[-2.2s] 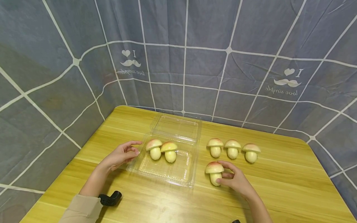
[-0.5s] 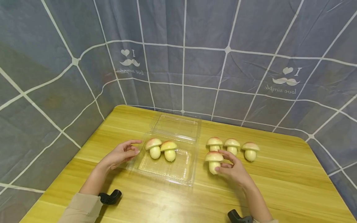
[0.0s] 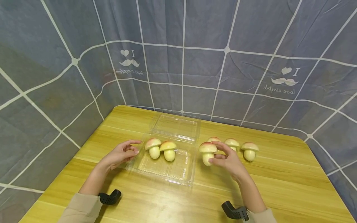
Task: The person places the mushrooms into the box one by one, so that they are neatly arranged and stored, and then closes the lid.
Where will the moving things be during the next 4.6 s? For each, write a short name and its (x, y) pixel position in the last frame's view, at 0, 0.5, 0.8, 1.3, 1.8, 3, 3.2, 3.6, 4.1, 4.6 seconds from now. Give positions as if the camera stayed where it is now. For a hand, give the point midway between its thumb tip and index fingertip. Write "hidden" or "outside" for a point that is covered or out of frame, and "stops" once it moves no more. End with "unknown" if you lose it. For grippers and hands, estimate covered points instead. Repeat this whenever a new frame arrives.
yellow toy mushroom with reddish cap: (208, 152) (198, 150) (195, 149) (193, 149) (191, 149) (184, 151) stops
right hand: (209, 151) (199, 149) (195, 148) (193, 147) (190, 148) (182, 150) stops

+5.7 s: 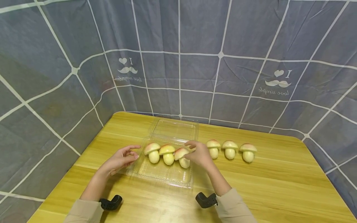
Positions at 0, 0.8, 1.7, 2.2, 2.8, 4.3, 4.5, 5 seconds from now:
right hand: (182, 151) (188, 147) (204, 145) (220, 146) (237, 148) (253, 152) (252, 153) (254, 156)

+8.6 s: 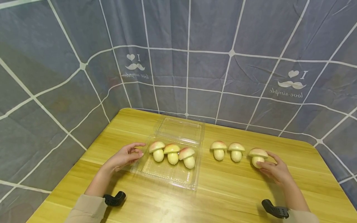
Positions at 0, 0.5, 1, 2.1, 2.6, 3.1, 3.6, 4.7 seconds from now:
yellow toy mushroom with reddish cap: (258, 157) (260, 157) (258, 157) (232, 151) (215, 150) (202, 151) (194, 151) (173, 154)
right hand: (260, 158) (262, 158) (262, 157) (235, 153) (217, 151) (204, 151) (197, 151) (175, 153)

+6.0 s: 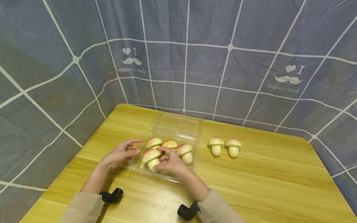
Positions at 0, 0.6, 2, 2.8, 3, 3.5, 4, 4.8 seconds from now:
right hand: (153, 158) (151, 159) (150, 161) (151, 161) (152, 160) (155, 158) (163, 152) (192, 150)

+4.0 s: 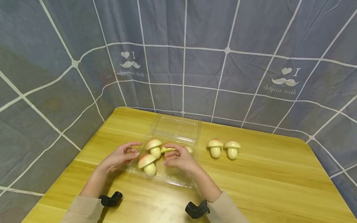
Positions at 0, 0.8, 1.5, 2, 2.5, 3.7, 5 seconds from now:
right hand: (163, 154) (191, 152) (214, 149) (234, 148) (238, 149) (235, 149) (234, 148)

